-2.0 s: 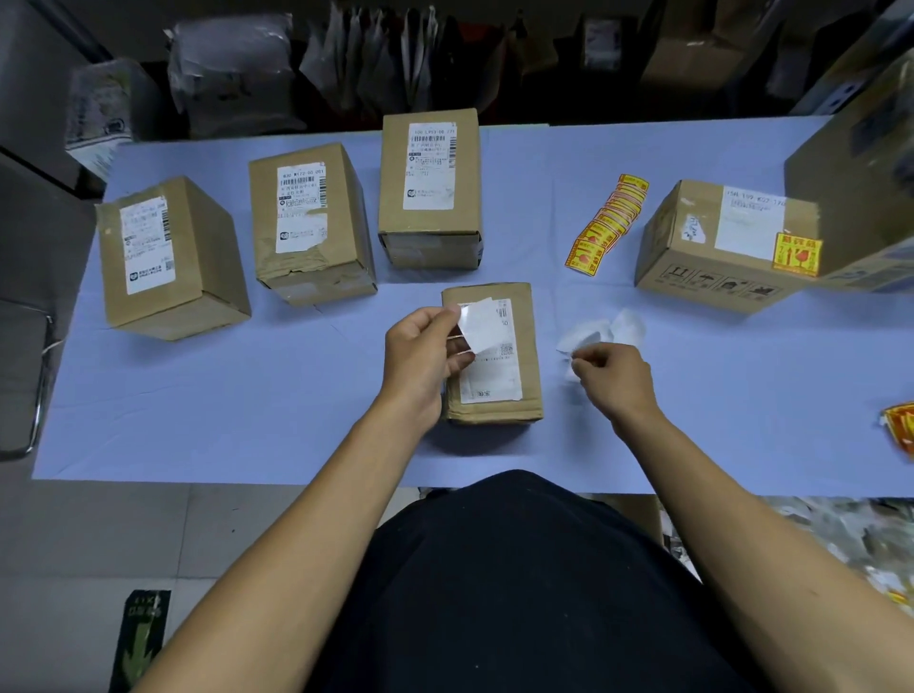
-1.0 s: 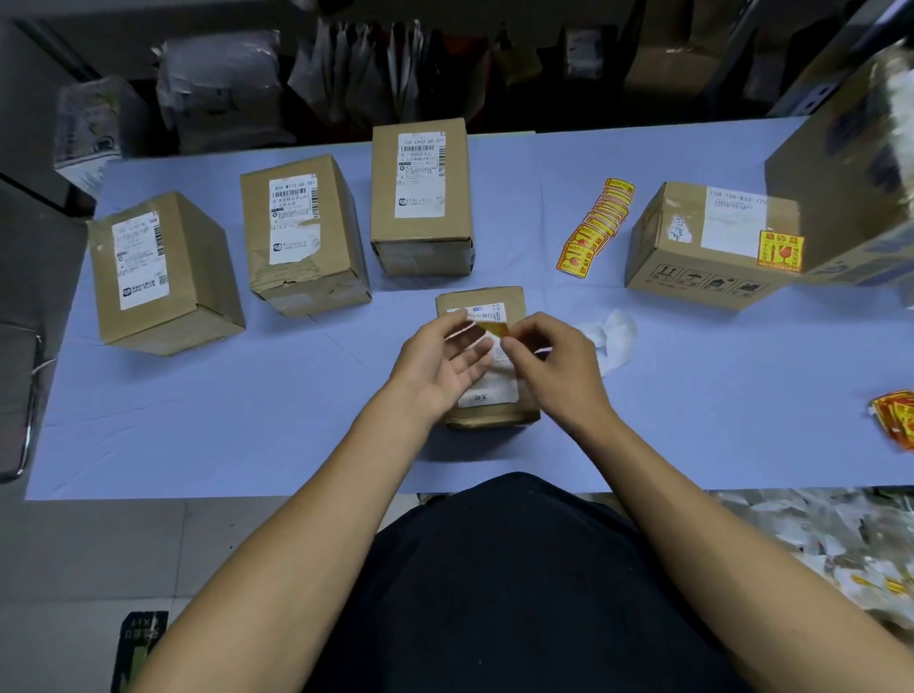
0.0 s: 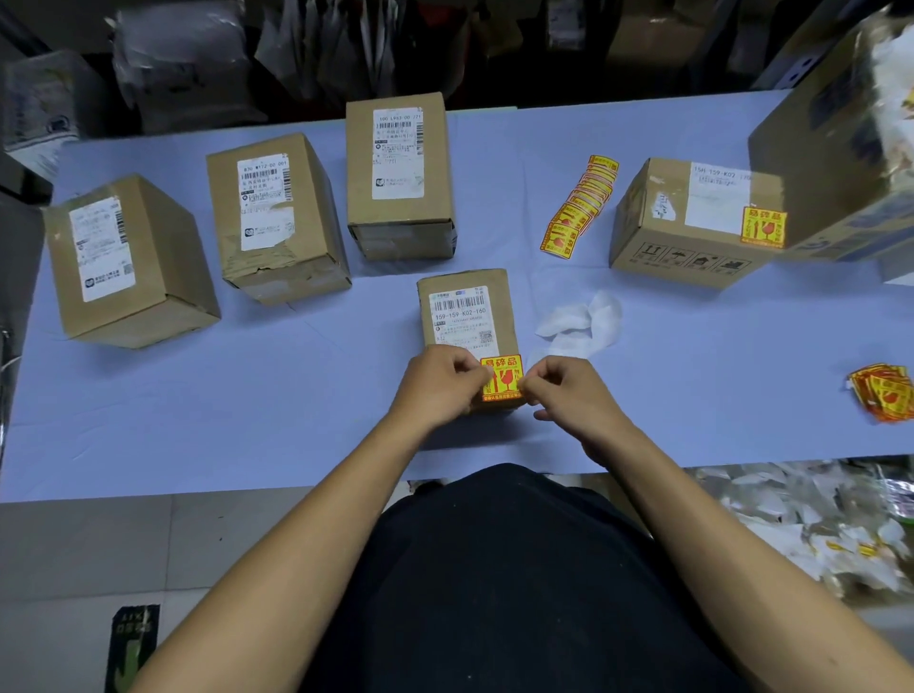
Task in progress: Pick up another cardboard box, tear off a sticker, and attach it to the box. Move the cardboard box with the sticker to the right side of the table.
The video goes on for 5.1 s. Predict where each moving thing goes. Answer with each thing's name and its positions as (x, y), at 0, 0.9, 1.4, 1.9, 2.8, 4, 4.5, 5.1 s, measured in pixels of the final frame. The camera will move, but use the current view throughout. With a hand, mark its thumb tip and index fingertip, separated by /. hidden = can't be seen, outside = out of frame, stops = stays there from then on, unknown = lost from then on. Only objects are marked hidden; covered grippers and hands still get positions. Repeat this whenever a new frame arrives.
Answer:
small narrow cardboard box: (470, 340) (470, 340) (470, 340) (489, 317) (512, 146) (512, 157) stops
larger cardboard box with shipping label: (400, 174) (400, 174) (400, 174) (400, 174) (400, 174) (400, 186) (405, 194) (422, 285)
yellow and red fragile sticker: (501, 377) (505, 385) (504, 387) (516, 366) (535, 184) stops
left hand: (485, 367)/(484, 383) (471, 364)/(440, 357) (441, 341)/(411, 328) (468, 308)/(463, 291) (496, 132)/(489, 133) (377, 161)/(331, 143) (376, 143)/(373, 148) (389, 238)/(380, 234)
right hand: (522, 383)/(521, 392) (515, 365)/(526, 373) (503, 355)/(525, 331) (505, 309)/(501, 298) (531, 127)/(523, 138) (410, 168)/(438, 136) (406, 147)/(429, 132) (432, 241)/(447, 211)

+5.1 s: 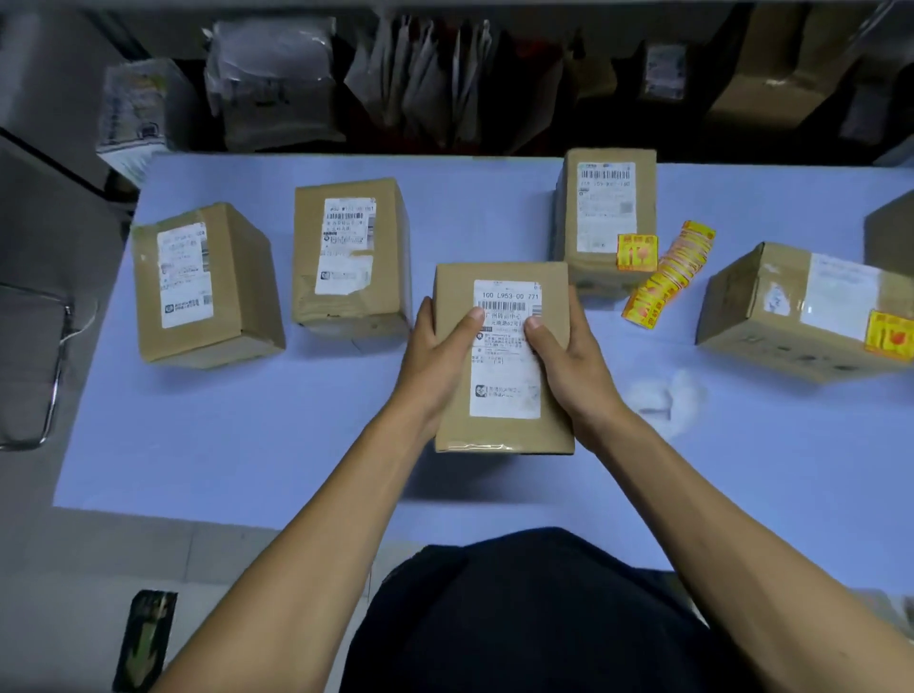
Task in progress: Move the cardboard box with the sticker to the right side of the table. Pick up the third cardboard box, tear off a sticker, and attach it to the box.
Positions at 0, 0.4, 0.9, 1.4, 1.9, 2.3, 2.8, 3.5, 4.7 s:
larger cardboard box with shipping label: (504, 357) (530, 404) stops
yellow and red fragile sticker: hidden hidden (650, 310) (645, 304) (654, 311) (632, 347) (603, 391) (594, 416) (588, 403)
left hand: (482, 313)/(469, 301) (517, 367)/(500, 357) (568, 372)/(552, 312) (566, 370)/(552, 313) (569, 371)/(554, 314) (624, 358)/(612, 358) (595, 385)/(609, 380) (606, 412)/(616, 423) (602, 404)/(592, 378)
right hand: (527, 321)/(543, 285) (551, 374)/(572, 348) (637, 340)/(641, 325) (628, 305)/(669, 310) (651, 316)/(660, 320) (622, 357)/(623, 356) (618, 400)/(627, 405) (623, 438)/(628, 448) (617, 414)/(619, 436)

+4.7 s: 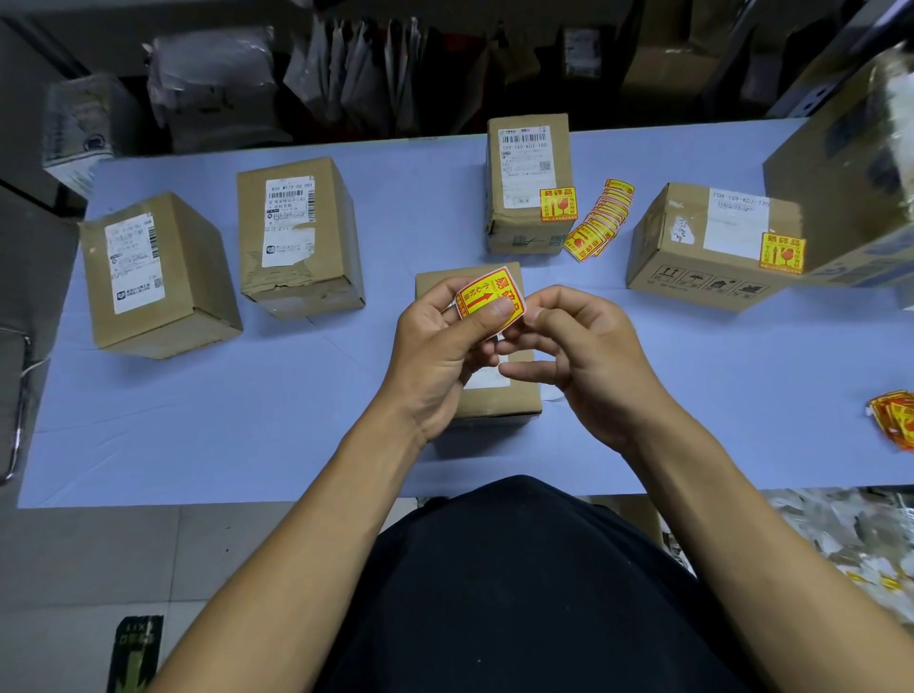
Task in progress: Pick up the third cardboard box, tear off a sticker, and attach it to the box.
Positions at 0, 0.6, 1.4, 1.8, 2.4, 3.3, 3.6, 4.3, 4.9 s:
yellow and red fragile sticker: (490, 300) (483, 304) (482, 301) (476, 302) (512, 319) (496, 331) (503, 336) (508, 340) (523, 335)
left hand: (507, 305)/(498, 287) (506, 313)/(494, 289) (506, 312)/(492, 284) (502, 312)/(486, 286) (509, 316)/(516, 318) (462, 327)/(472, 333) (469, 332)/(478, 339) (481, 336)/(489, 339) (505, 345)/(506, 347)
right hand: (519, 310)/(516, 321) (518, 317)/(516, 327) (517, 317)/(512, 326) (513, 319)/(511, 327) (519, 319)/(514, 329) (585, 359)/(579, 369) (586, 382)/(596, 385) (528, 357)/(525, 342) (527, 350)/(535, 354)

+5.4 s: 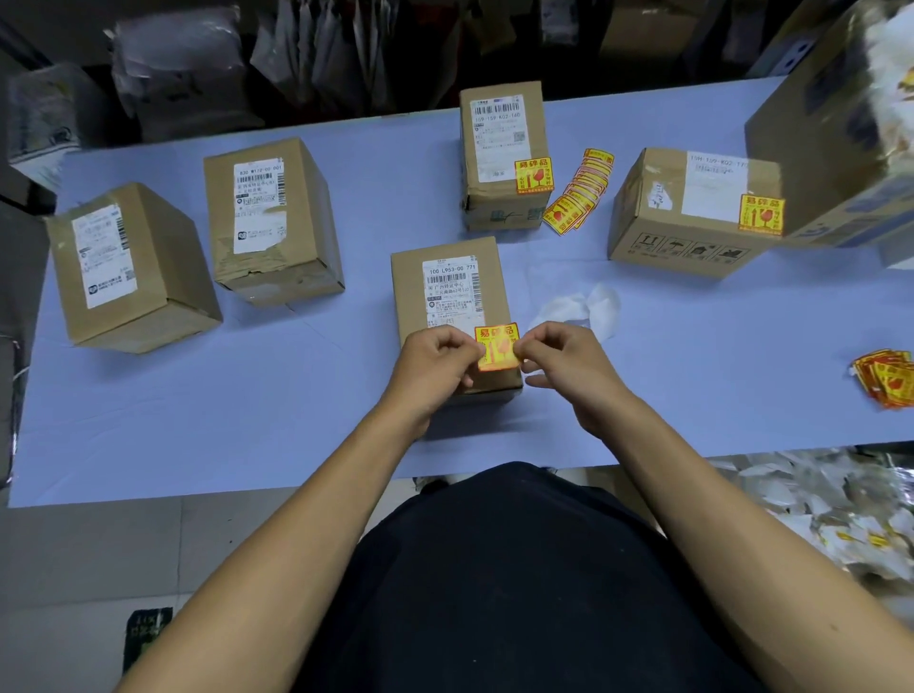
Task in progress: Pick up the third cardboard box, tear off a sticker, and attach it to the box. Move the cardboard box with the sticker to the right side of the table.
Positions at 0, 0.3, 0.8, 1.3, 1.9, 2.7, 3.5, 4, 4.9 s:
larger cardboard box with shipping label: (454, 319) (454, 319) (454, 319) (454, 319) (452, 317) (386, 210) (386, 155) (390, 166) (390, 166)
yellow and red fragile sticker: (497, 347) (497, 362) (498, 366) (499, 366) (498, 365) (432, 258) (419, 199) stops
left hand: (478, 348)/(479, 356) (469, 360)/(472, 371) (477, 362)/(472, 372) (471, 354)/(445, 316) (446, 329)/(396, 305) (369, 215)/(356, 211) (367, 149)/(356, 159) (314, 167)/(303, 133) (240, 245)/(206, 215)
right hand: (517, 346)/(516, 353) (516, 361)/(514, 369) (517, 363)/(520, 372) (507, 344)/(514, 343) (491, 330)/(522, 312) (410, 212)/(415, 208) (397, 151)/(408, 159) (382, 174)/(397, 142) (258, 241)/(280, 199)

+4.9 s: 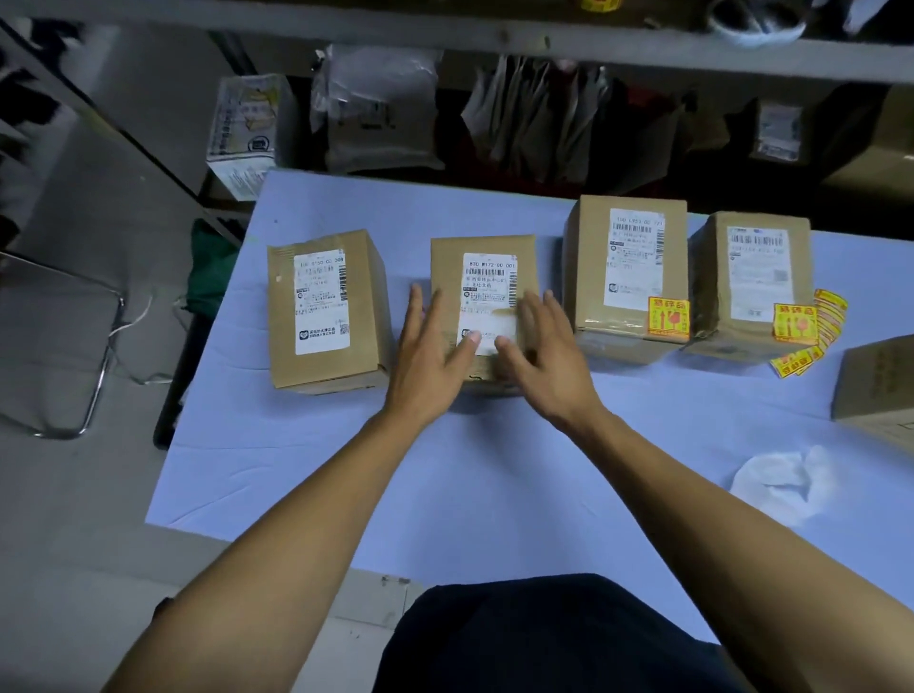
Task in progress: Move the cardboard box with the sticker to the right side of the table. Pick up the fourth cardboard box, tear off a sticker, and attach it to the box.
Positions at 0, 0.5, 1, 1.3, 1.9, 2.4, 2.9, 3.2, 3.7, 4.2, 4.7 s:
cardboard box with torn edge: (484, 312) (486, 312) (498, 322) (601, 412) (665, 459) (673, 457) stops
yellow and red fragile sticker: hidden hidden hidden hidden hidden (828, 374) (802, 357) (798, 362) (806, 385) (812, 484) (748, 501)
left hand: (473, 333)/(439, 289) (470, 304)/(456, 291) (478, 321)/(469, 298) (586, 419)/(572, 386) (668, 463)/(642, 430) (734, 461)/(704, 388) (725, 450)/(700, 386) (726, 450)/(701, 385) (729, 453)/(703, 389) (772, 462)/(773, 474) (708, 470)/(715, 468)
right hand: (501, 338)/(525, 294) (508, 296)/(518, 291) (536, 316)/(536, 292) (660, 422)/(637, 386) (719, 464)/(710, 436) (784, 431)/(782, 405) (786, 376)/(793, 351) (793, 372)/(796, 365) (816, 380)/(808, 385) (818, 459)/(795, 465) (750, 490)/(750, 491)

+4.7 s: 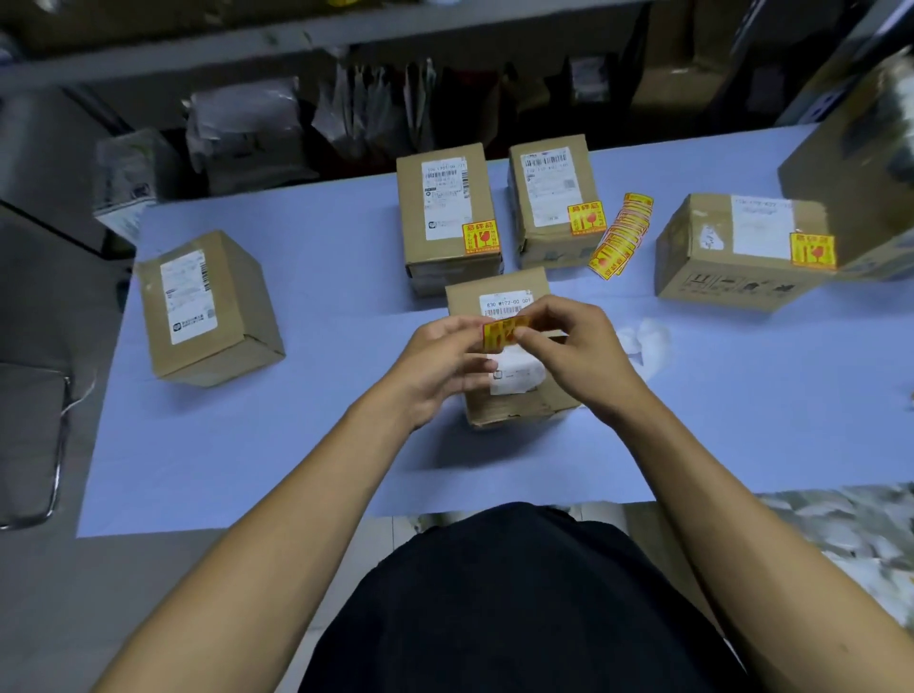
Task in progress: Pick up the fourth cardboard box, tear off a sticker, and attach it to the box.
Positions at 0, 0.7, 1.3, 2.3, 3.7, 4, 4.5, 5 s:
yellow and red fragile sticker: (503, 333) (476, 353) (476, 376) (471, 378) (523, 347) (528, 350) (530, 336) (564, 350)
left hand: (488, 327)/(499, 326) (492, 339)/(494, 339) (497, 362)/(503, 364) (500, 367)/(498, 373) (522, 341)/(525, 341) (517, 339)/(526, 347) (496, 336)/(504, 341) (530, 349)/(539, 353)
right hand: (516, 330)/(512, 329) (502, 336)/(500, 347) (504, 351)/(505, 362) (506, 362)/(508, 375) (528, 329)/(524, 344) (532, 335)/(528, 349) (629, 356)/(624, 367) (620, 379)/(637, 389)

